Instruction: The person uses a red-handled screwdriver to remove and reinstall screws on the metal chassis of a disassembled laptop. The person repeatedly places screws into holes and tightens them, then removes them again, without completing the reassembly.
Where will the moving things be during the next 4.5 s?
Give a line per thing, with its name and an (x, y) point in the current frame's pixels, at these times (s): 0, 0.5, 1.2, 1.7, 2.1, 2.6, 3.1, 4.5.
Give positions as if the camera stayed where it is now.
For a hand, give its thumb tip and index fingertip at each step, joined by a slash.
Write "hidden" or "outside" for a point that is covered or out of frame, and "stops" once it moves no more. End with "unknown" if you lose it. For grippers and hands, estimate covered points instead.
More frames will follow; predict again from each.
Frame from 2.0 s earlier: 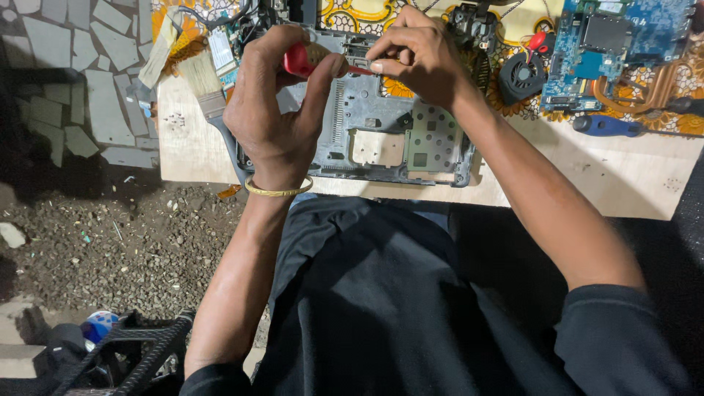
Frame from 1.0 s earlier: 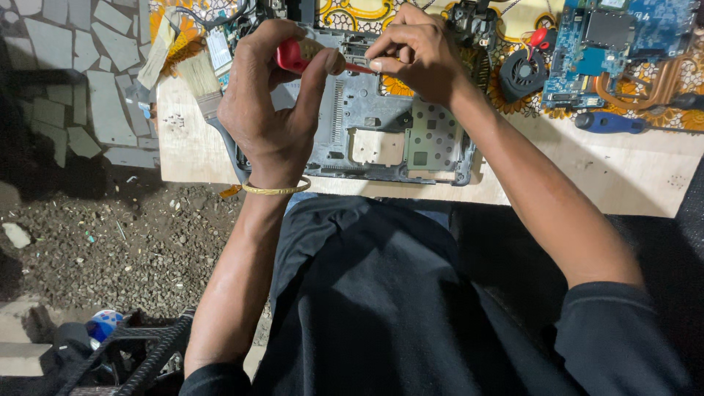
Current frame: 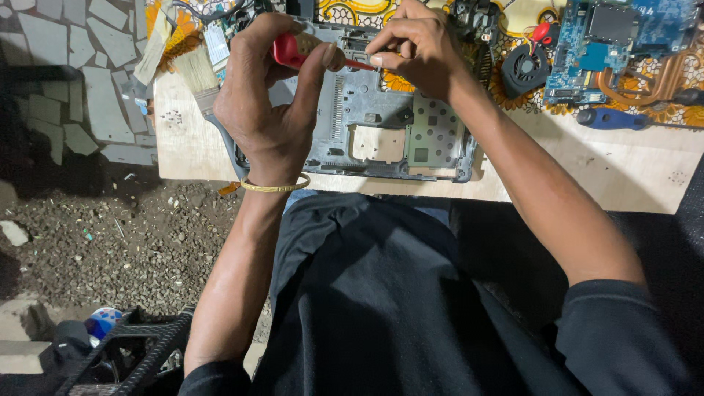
red-handled screwdriver: (306, 48) (303, 46) (298, 47) (296, 48) (292, 51) (290, 49) (291, 47) (306, 53)
left hand: (326, 45)/(294, 29) (321, 42)/(289, 27) (316, 42)/(282, 29) (313, 44)/(281, 31) (311, 45)/(279, 37) (308, 40)/(277, 33) (309, 41)/(276, 32) (327, 50)/(294, 36)

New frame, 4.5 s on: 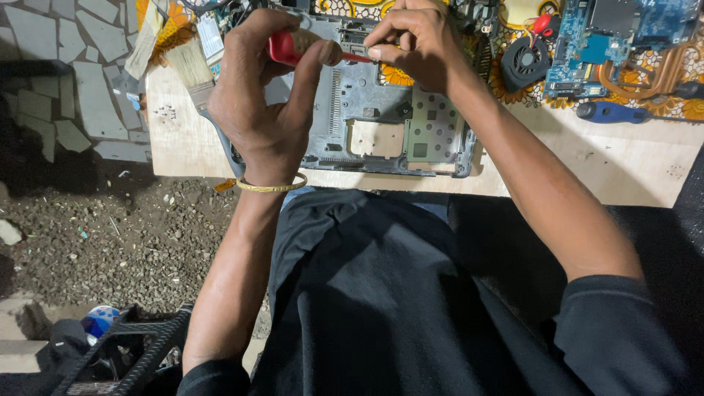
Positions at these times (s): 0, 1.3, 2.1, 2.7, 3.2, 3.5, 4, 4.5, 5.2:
red-handled screwdriver: (303, 45) (285, 74) (285, 74) (287, 73) (290, 72) (292, 74) (292, 74) (261, 91) (279, 228)
left hand: (324, 42)/(290, 27) (246, 71)/(233, 68) (252, 73)/(237, 68) (256, 73)/(240, 69) (258, 74)/(244, 68) (264, 75)/(251, 72) (262, 76)/(249, 70) (211, 99)/(191, 95) (194, 297)/(139, 287)
right hand: (375, 50)/(374, 48) (371, 44)/(371, 45) (371, 44)/(370, 44) (371, 44)/(371, 44) (384, 49)/(372, 52) (381, 52)/(371, 52) (377, 52)/(373, 51) (392, 44)/(391, 43) (450, 118)/(435, 129)

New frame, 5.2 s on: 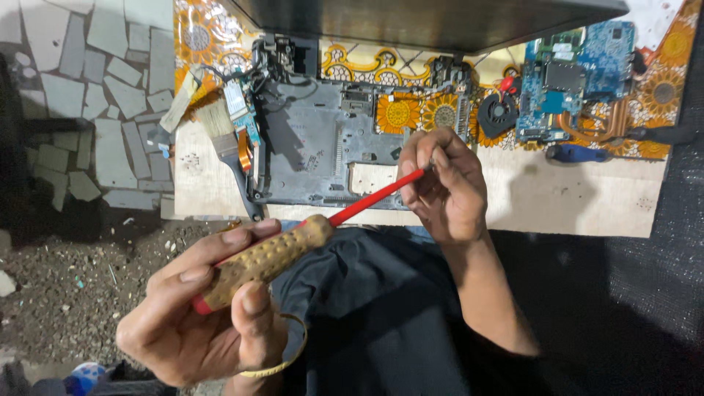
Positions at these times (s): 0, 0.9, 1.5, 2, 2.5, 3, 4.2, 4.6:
red-handled screwdriver: (303, 238) (327, 250) (305, 215) (285, 157) (315, 134) (328, 107) (354, 91) (357, 89)
left hand: (238, 289)/(192, 284) (284, 299)/(285, 265) (305, 233)/(284, 209) (301, 151)/(260, 153) (339, 123)/(309, 128) (350, 97)/(320, 99) (372, 88)/(345, 82) (369, 87)/(347, 85)
right hand: (435, 155)/(424, 165) (436, 160)/(429, 164) (404, 143)/(385, 142) (373, 102)/(366, 96) (365, 104)/(365, 97) (368, 104)/(364, 100) (366, 101)/(377, 99) (363, 101)/(383, 99)

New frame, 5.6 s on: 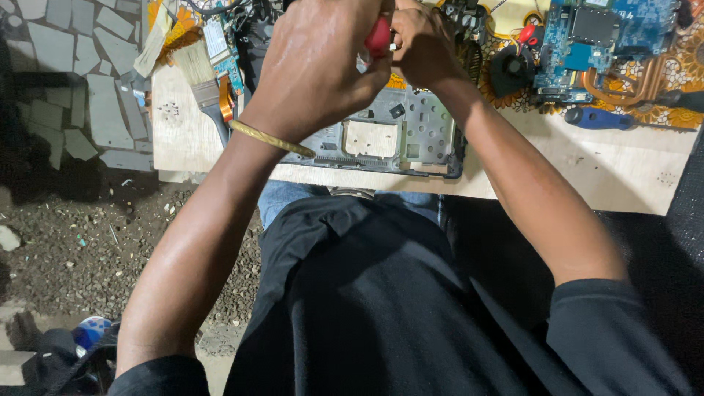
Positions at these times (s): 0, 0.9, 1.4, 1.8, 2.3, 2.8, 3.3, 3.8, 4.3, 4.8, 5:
red-handled screwdriver: (378, 37) outside outside outside outside (393, 17) (424, 28) (414, 6) outside outside (394, 0)
left hand: (379, 64)/(374, 26) (405, 34)/outside (398, 45)/outside (397, 6)/(389, 21) (421, 13)/outside (438, 19)/outside (451, 36)/(467, 4) (442, 38)/(462, 2) (411, 8)/outside (420, 13)/outside (393, 13)/outside
right hand: (372, 50)/(392, 47) (395, 30)/(401, 36) (379, 54)/(386, 31) outside/(392, 17) (394, 33)/(400, 23) outside/(381, 27) (405, 14)/(401, 42) (402, 17)/(384, 20) (389, 7)/outside (375, 49)/(370, 12) (378, 39)/(376, 23)

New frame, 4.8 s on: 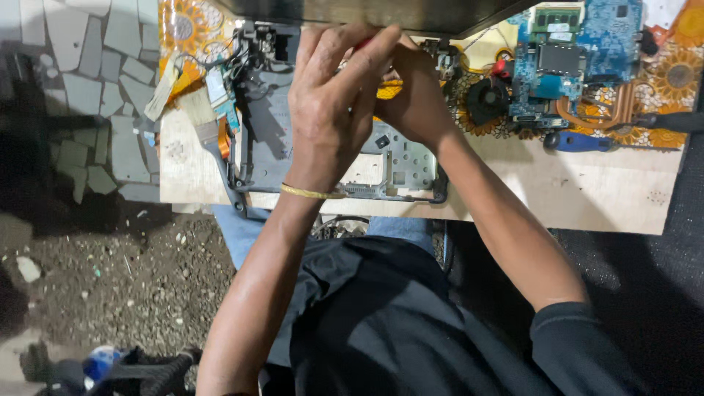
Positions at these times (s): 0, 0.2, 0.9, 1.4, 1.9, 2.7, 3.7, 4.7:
red-handled screwdriver: (364, 44) (357, 50) (336, 70) (312, 76) (289, 82) (212, 234) (303, 226) (319, 217)
left hand: (379, 60)/(396, 27) (360, 60)/(382, 20) (362, 65)/(343, 20) (351, 54)/(368, 22) (302, 77)/(277, 38) (160, 243)/(161, 241) (295, 250)/(294, 235) (315, 246)/(310, 224)
right hand: (356, 87)/(349, 56) (357, 79)/(354, 66) (336, 77)/(337, 64) (359, 77)/(348, 61) (351, 108)/(367, 75) (380, 150)/(384, 146) (389, 126)/(390, 149) (383, 127)/(383, 145)

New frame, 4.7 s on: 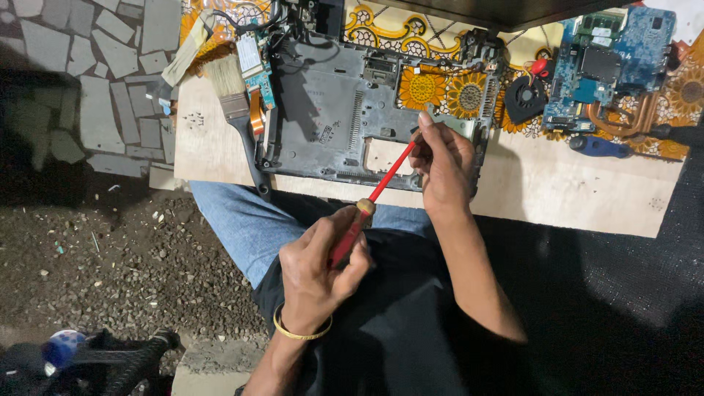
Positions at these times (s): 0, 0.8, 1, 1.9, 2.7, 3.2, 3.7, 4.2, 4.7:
red-handled screwdriver: (365, 209) (380, 207) (377, 207) (310, 167) (336, 58) (351, 38) (351, 30) (390, 42) (413, 15)
left hand: (359, 239)/(355, 215) (371, 230)/(381, 204) (375, 236)/(366, 217) (305, 184)/(283, 173) (368, 48)/(335, 54) (385, 27)/(342, 44) (384, 22)/(342, 35) (393, 74)/(403, 30) (418, 38)/outside
right hand: (424, 118)/(420, 136) (424, 118)/(414, 140) (429, 117)/(417, 139) (415, 71)/(422, 69) (385, 59)/(409, 56) (384, 64)/(408, 58) (386, 63)/(410, 56) (385, 63)/(410, 55) (450, 51)/(440, 43)

